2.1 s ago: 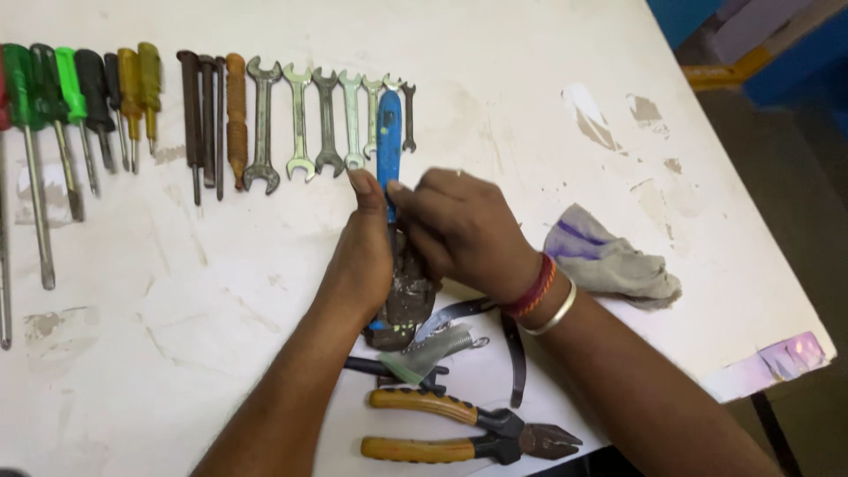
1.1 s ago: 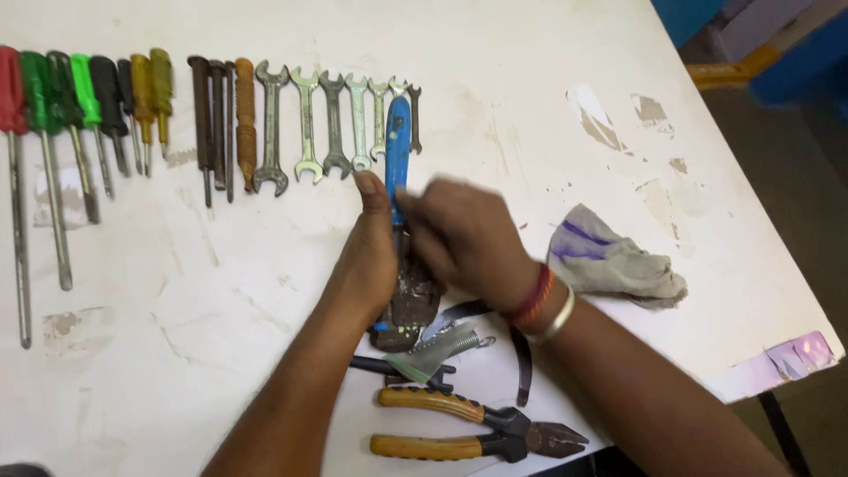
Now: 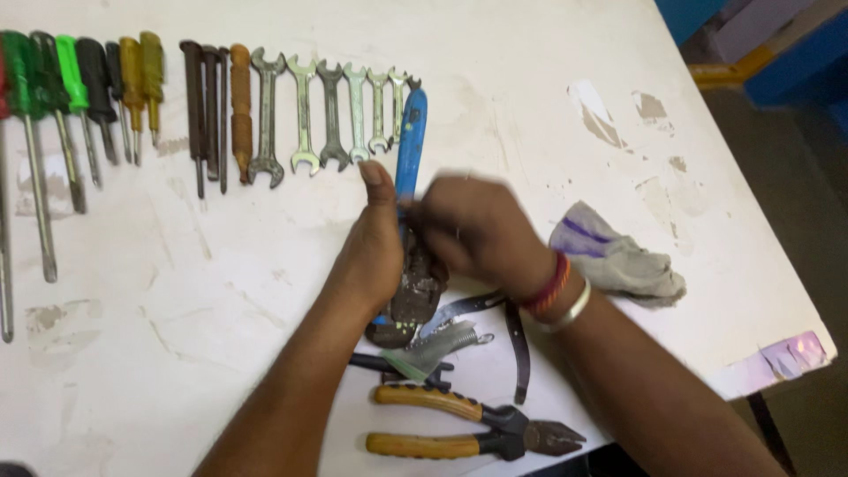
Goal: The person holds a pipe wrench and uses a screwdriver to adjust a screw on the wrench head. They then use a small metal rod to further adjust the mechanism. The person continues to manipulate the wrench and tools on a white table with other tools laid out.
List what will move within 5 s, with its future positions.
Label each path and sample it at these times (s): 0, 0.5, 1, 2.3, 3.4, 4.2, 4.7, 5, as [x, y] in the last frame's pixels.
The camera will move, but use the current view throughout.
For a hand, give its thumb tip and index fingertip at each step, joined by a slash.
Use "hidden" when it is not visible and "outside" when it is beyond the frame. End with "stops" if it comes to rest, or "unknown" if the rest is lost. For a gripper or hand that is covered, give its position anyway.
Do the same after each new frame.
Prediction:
blue-handled pipe wrench: [405, 223] [412, 223] [418, 213] [441, 226] [459, 228] [451, 225] [436, 227] [439, 224]
small black screw: hidden hidden [461, 168] hidden hidden hidden [454, 208] [455, 210]
left hand: [362, 170]/[436, 237] [442, 195]/[443, 225] [453, 253]/[445, 221] [460, 263]/[447, 243] [465, 263]/[449, 249] [431, 273]/[429, 254] [416, 255]/[407, 256] [422, 273]/[415, 251]
right hand: [422, 225]/[416, 218] [483, 163]/[468, 125] [472, 170]/[488, 155] [463, 235]/[469, 228] [481, 231]/[486, 228] [462, 265]/[462, 243] [465, 230]/[467, 225] [446, 259]/[445, 253]

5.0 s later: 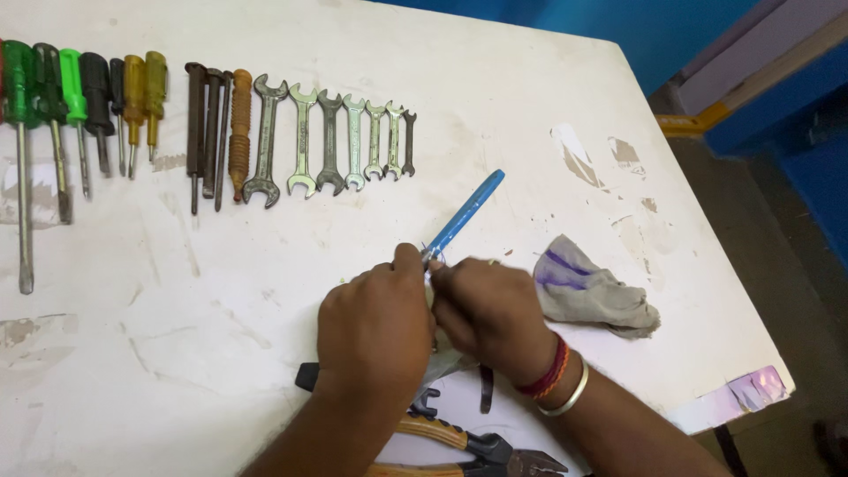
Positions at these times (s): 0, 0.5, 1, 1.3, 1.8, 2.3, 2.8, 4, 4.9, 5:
blue-handled pipe wrench: [431, 254] [436, 259] [438, 257] [441, 256] [430, 258] [411, 246] [406, 247] [460, 203] [405, 265] [401, 269]
small black screw: [448, 241] [449, 244] [450, 247] [444, 251] [434, 259] [463, 221] [507, 204] hidden [521, 221] [521, 221]
screwdriver with thick black handle: [98, 111] [98, 111] [98, 111] [98, 111] [98, 111] [98, 111] [98, 111] [109, 89] [462, 145] [561, 201]
left hand: [412, 302]/[406, 280] [416, 290]/[413, 289] [413, 292]/[412, 291] [417, 286]/[415, 288] [403, 288]/[403, 288] [415, 279]/[398, 275] [407, 278]/[393, 270] [403, 278]/[386, 253] [416, 299]/[405, 282] [414, 301]/[409, 280]
right hand: [437, 289]/[436, 283] [441, 288]/[443, 278] [459, 270]/[457, 263] [453, 279]/[458, 280] [451, 279]/[450, 271] [475, 239]/[476, 227] [515, 206]/[520, 196] [92, 123]/[59, 35] [506, 151]/[494, 94] [577, 205]/[564, 178]

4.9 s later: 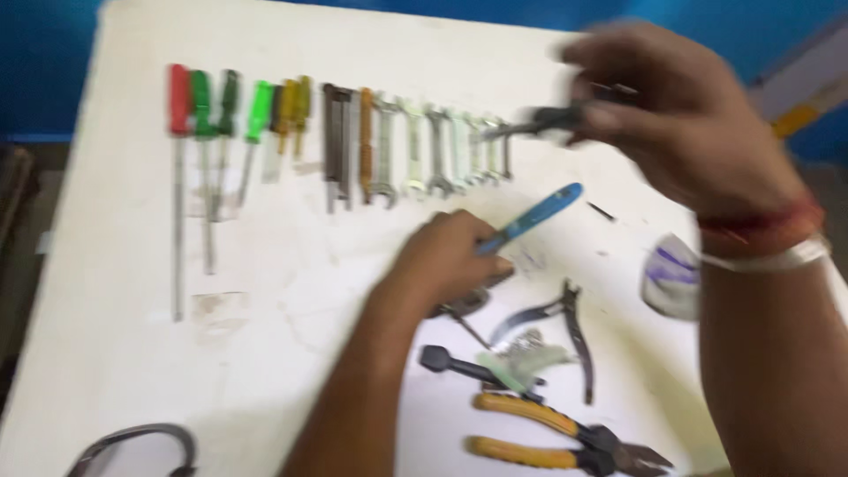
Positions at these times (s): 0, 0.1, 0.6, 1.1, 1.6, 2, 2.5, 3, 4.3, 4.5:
screwdriver with thick black handle: [556, 122] [645, 173] [578, 237] [576, 243] [565, 240] [575, 234] [560, 240] [570, 239] [237, 122] [217, 125]
left hand: [506, 273]/[492, 261] [504, 275]/[495, 259] [510, 270]/[484, 269] [506, 268]/[485, 276] [509, 267]/[484, 276] [508, 267]/[483, 277] [509, 268]/[488, 276] [508, 270]/[482, 279] [501, 267]/[497, 277] [523, 271]/[509, 266]
right hand: [599, 122]/[586, 75] [662, 175]/[647, 151] [602, 241]/[593, 226] [579, 257]/[579, 237] [575, 249]/[579, 231] [581, 244]/[585, 228] [572, 249]/[574, 234] [578, 249]/[580, 232] [236, 100]/[223, 106] [217, 103]/[194, 114]

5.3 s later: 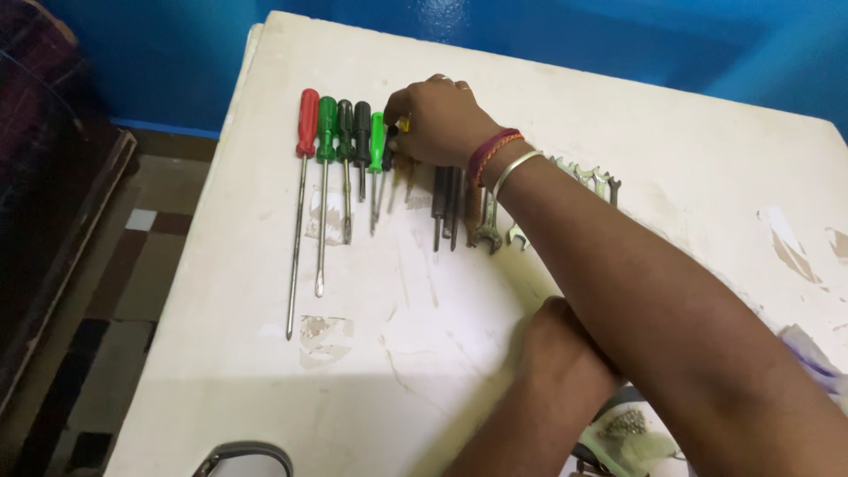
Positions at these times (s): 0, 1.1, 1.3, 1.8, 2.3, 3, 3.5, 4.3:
blue-handled pipe wrench: hidden [668, 330] [646, 321] [631, 308] stops
slim screwdriver with black handle: [387, 170] [457, 170] [659, 177] [729, 309] [691, 307] [697, 307] [696, 307] [701, 303]
left hand: [628, 341]/[613, 341] [639, 335]/[635, 338] [624, 338]/[617, 338] [636, 317]/[612, 322] [630, 321]/[602, 325] [631, 323]/[603, 328] stops
right hand: [399, 144]/[391, 124] [476, 151]/[476, 144] [677, 195]/[673, 180] [737, 316]/[731, 312] [701, 311]/[703, 301] [706, 316]/[701, 308] [704, 320]/[700, 312] [705, 311]/[707, 305]

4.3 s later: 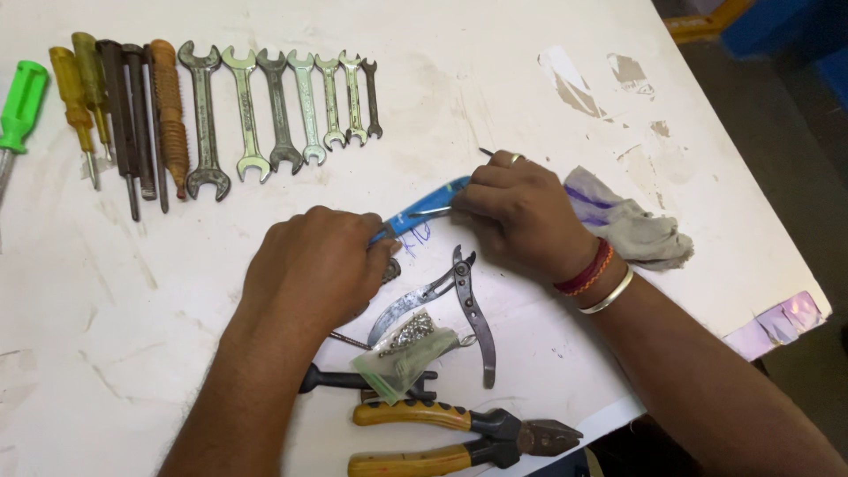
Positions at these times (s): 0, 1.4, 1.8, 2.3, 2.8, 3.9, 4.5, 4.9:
blue-handled pipe wrench: [384, 232] [382, 233] [382, 236] [381, 234] [384, 238] [385, 246] [416, 250] [401, 224]
slim screwdriver with black handle: [458, 208] [451, 211] [449, 215] [456, 212] [454, 206] [433, 204] [479, 151] [497, 129]
left hand: [388, 246]/[370, 257] [385, 249]/[366, 257] [385, 250]/[365, 258] [388, 250]/[369, 258] [390, 251]/[370, 261] [399, 257]/[367, 263] [347, 253]/[364, 214] [351, 251]/[342, 236]
right hand: [464, 215]/[461, 210] [454, 217]/[450, 212] [457, 217]/[447, 209] [466, 216]/[449, 210] [464, 211]/[458, 206] [437, 210]/[438, 208] [484, 149]/[479, 161] [495, 130]/[488, 151]

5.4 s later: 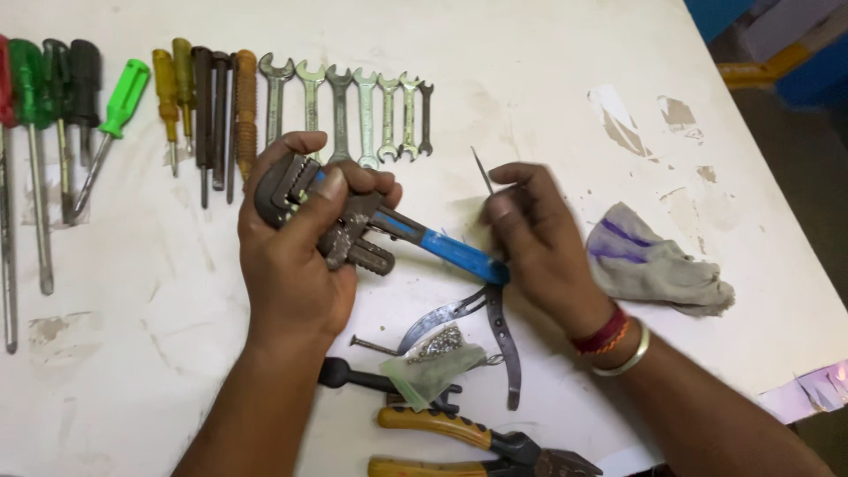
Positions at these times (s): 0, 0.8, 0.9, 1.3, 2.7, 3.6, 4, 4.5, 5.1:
blue-handled pipe wrench: [390, 223] [363, 215] stops
slim screwdriver with black handle: [494, 195] [442, 240] stops
left hand: [339, 180]/[320, 137] [305, 157]/[289, 135] [302, 160]/[286, 138] [306, 161]/[290, 138] [307, 163]/[292, 141] [305, 165]/[289, 149] stops
right hand: [497, 203]/[493, 187] [470, 268]/[435, 235] [474, 268]/[437, 233] [472, 258]/[440, 238] [469, 257]/[444, 237] [464, 262]/[440, 236] [461, 263]/[435, 233] [455, 258]/[435, 236] [457, 261]/[436, 240]

